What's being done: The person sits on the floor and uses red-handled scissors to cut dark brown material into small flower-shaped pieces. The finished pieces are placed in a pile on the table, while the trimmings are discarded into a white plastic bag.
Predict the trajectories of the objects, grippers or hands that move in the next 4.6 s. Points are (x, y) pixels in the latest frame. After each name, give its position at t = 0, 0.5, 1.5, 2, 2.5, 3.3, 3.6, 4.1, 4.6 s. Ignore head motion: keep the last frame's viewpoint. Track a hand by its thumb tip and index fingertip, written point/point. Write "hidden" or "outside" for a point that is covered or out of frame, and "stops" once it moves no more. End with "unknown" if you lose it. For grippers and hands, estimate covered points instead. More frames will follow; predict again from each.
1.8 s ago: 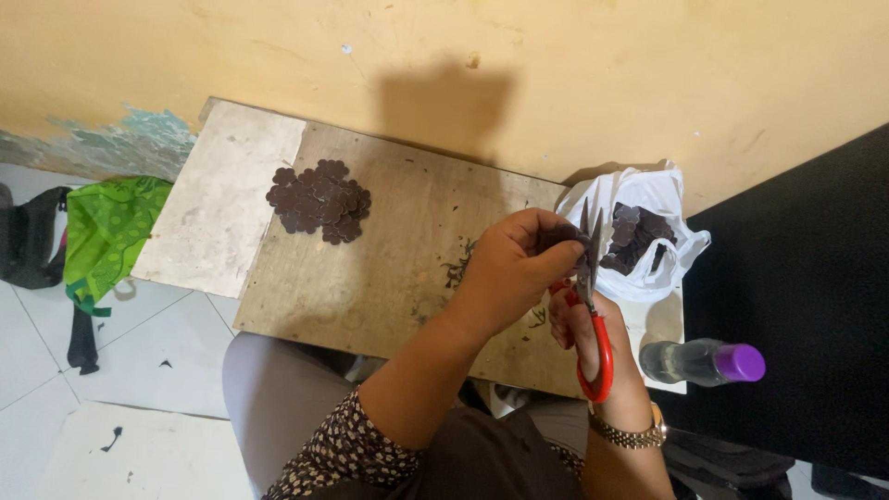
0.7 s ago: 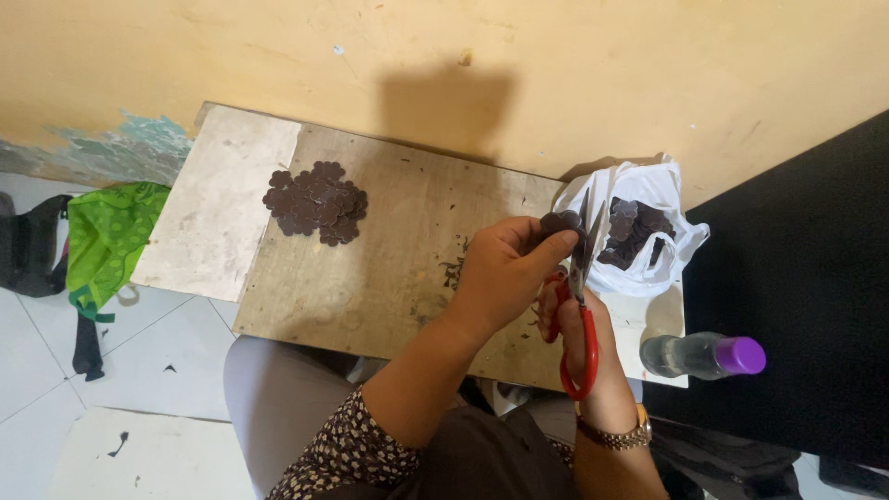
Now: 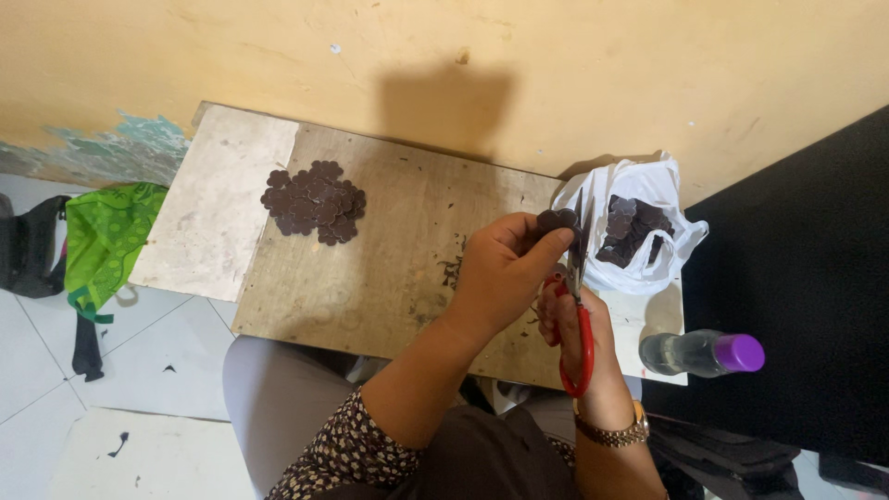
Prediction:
dark brown flower-shaped piece: (557, 224) (553, 220) (567, 227) (560, 226) (559, 225) (566, 231) (567, 232) (579, 245) (581, 243)
left hand: (564, 238)/(563, 242) (558, 229)/(558, 227) (569, 238)/(571, 237) (565, 240)/(564, 236) (561, 236)/(564, 233) (570, 247)/(563, 233) (569, 245)/(565, 235) (579, 258)/(571, 250) (580, 253)/(574, 246)
right hand: (569, 294)/(550, 313) (559, 296)/(541, 309) (575, 298)/(546, 311) (569, 298)/(551, 315) (567, 300)/(554, 321) (570, 305)/(554, 322) (573, 302)/(555, 323) (584, 317)/(541, 295) (575, 301)/(541, 299)

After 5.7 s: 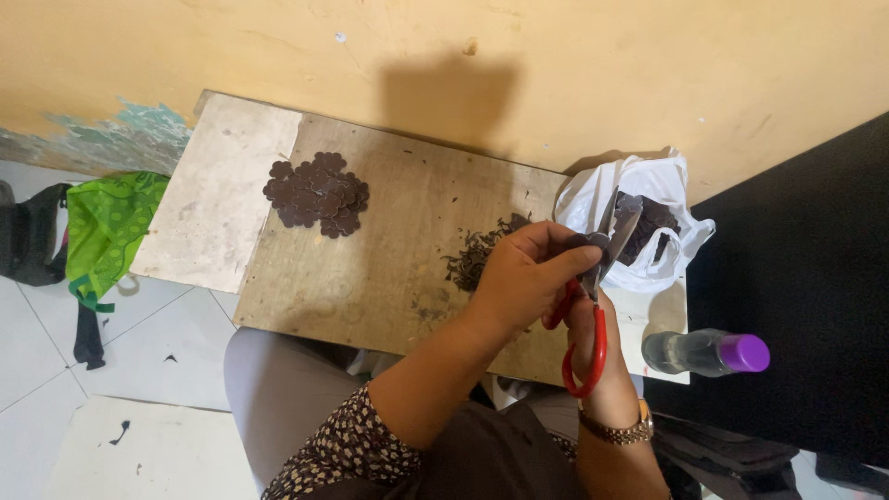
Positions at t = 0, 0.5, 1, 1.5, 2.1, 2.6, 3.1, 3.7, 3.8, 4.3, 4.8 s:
red-handled scissors: (589, 292) (589, 291) (584, 292) (579, 298) (586, 288) (579, 295) (583, 292) (582, 304) stops
dark brown flower-shaped piece: (589, 247) (584, 244) (565, 233) (562, 233) (579, 229) (574, 226) (577, 228) (571, 230) (569, 232) (564, 232) (562, 239)
left hand: (591, 252)/(586, 252) (586, 248)/(581, 253) (566, 243)/(572, 236) (568, 240)/(566, 244) (584, 245)/(583, 242) (571, 242)/(570, 246) (577, 243)/(575, 245) (570, 246)/(572, 245) (568, 247)/(570, 248) (562, 248)/(562, 251) (561, 258)/(560, 261)
right hand: (595, 299)/(553, 297) (589, 295)/(556, 301) (578, 292)/(551, 305) (574, 304)/(541, 311) (582, 291)/(543, 289) (581, 301)/(542, 307) (585, 301)/(543, 302) (580, 309)/(556, 326) (578, 310)/(557, 327) (572, 310)/(556, 330) (580, 316)/(550, 331)

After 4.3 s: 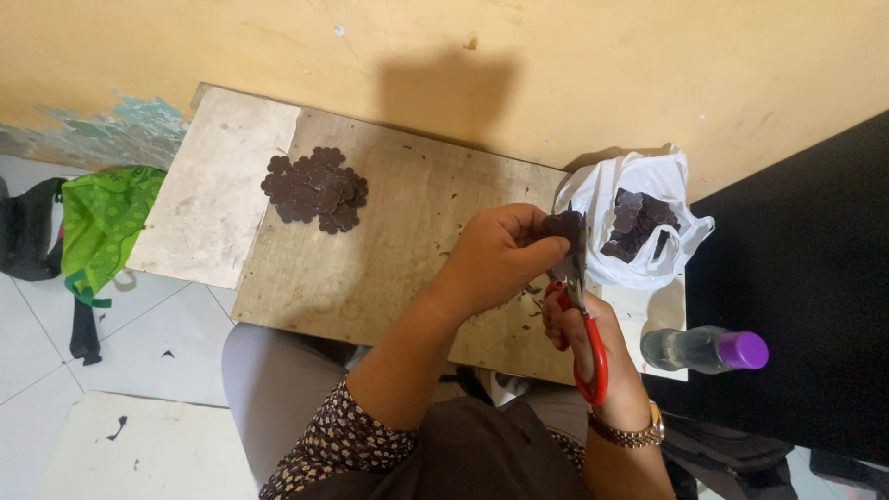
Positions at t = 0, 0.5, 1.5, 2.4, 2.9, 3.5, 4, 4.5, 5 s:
red-handled scissors: (578, 306) (577, 306) (559, 271) (582, 319) (586, 323) (587, 320) (591, 322) (600, 323) (593, 315)
dark brown flower-shaped piece: (564, 229) (562, 237) (501, 217) (567, 258) (575, 265) (573, 262) (580, 266) (594, 279) (590, 273)
left hand: (562, 245)/(562, 248) (560, 255)/(560, 258) (504, 224)/(508, 215) (570, 273)/(567, 268) (578, 280)/(575, 278) (575, 278)/(573, 273) (587, 281)/(583, 280) (598, 290)/(590, 288) (596, 284)/(586, 281)
right hand: (571, 307)/(555, 327) (579, 314)/(549, 328) (529, 282)/(588, 262) (571, 342)/(556, 334) (579, 351)/(558, 338) (583, 338)/(562, 337) (595, 341)/(552, 325) (604, 344)/(555, 318) (596, 321)/(560, 327)

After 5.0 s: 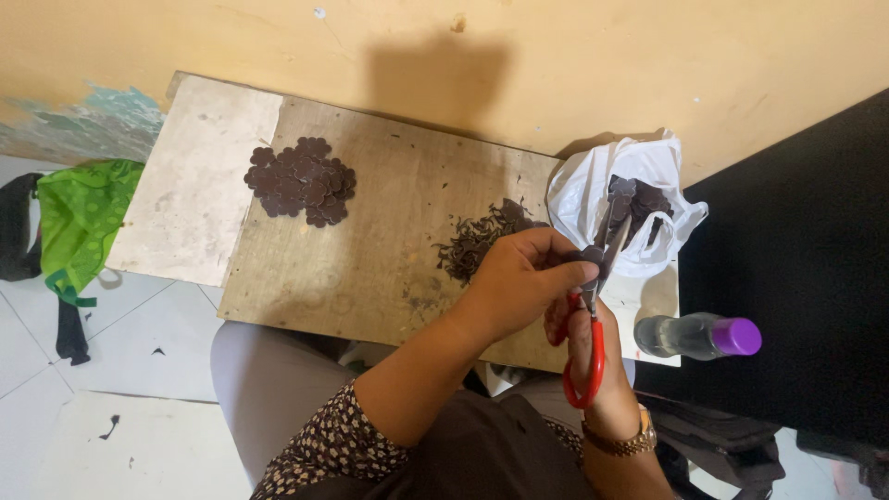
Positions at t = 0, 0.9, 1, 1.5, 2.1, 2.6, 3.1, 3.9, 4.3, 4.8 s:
dark brown flower-shaped piece: (585, 261) (573, 258) (572, 258) (568, 256) (564, 250) (561, 243) (561, 238) (569, 239) stops
left hand: (591, 273)/(581, 269) (582, 261)/(577, 262) (581, 262)/(576, 263) (579, 263)/(576, 261) (575, 260)/(574, 262) (571, 257)/(568, 257) (570, 253)/(569, 245) (569, 259)/(563, 239) stops
right hand: (591, 310)/(555, 316) (586, 319)/(544, 319) (589, 322)/(544, 322) (587, 321)/(555, 330) (580, 321)/(559, 331) (573, 319)/(559, 336) (568, 317)/(553, 338) (573, 316)/(553, 333) (570, 314)/(554, 335) (570, 323)/(552, 335)

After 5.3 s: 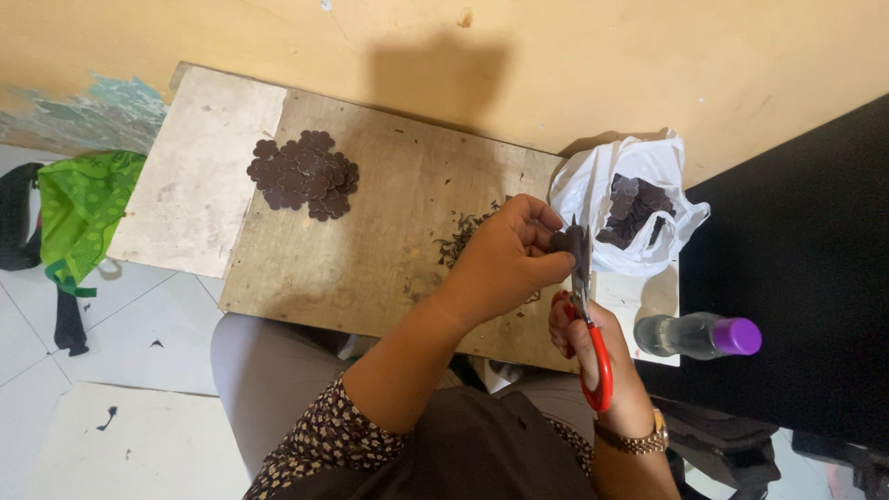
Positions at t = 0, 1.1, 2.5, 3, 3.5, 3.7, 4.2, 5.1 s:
dark brown flower-shaped piece: (568, 243) (566, 249) (587, 265) (577, 257) (569, 253) (565, 250) (560, 244) (553, 256)
left hand: (569, 261)/(558, 228) (564, 267)/(554, 231) (590, 275)/(582, 269) (581, 264)/(583, 259) (578, 260)/(577, 256) (574, 258)/(573, 254) (570, 254)/(568, 252) (562, 269)/(562, 266)
right hand: (578, 323)/(562, 335) (575, 329)/(558, 338) (589, 319)/(554, 316) (582, 313)/(559, 324) (572, 310)/(558, 327) (565, 306)/(558, 325) (572, 306)/(550, 326) (568, 329)/(557, 342)

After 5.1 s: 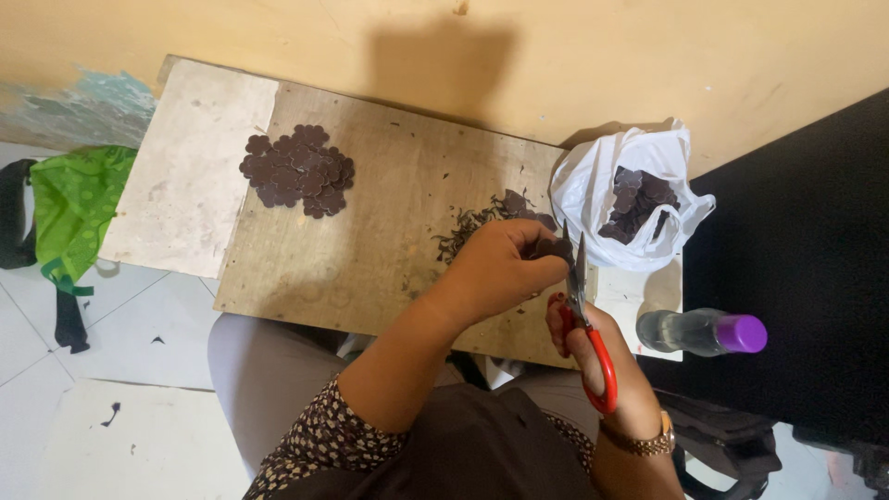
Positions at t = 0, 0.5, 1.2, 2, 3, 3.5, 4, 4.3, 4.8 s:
red-handled scissors: (578, 311) (576, 312) (575, 311) (553, 296) (677, 275) (691, 263) (595, 296) stops
dark brown flower-shaped piece: (554, 251) (551, 251) (552, 252) (512, 242) (571, 266) (588, 228) (593, 220) stops
left hand: (563, 265)/(563, 261) (557, 267)/(559, 264) (556, 270)/(558, 265) (515, 243)/(519, 227) (573, 277)/(578, 233) (580, 249)/(580, 238) (583, 238)/(576, 233) stops
right hand: (569, 326)/(558, 339) (562, 324)/(552, 330) (564, 322)/(557, 337) (535, 296)/(519, 312) (597, 276)/(618, 278) (608, 249)/(633, 252) (565, 310)/(548, 293) (592, 302)/(549, 294) (593, 310)/(547, 288)

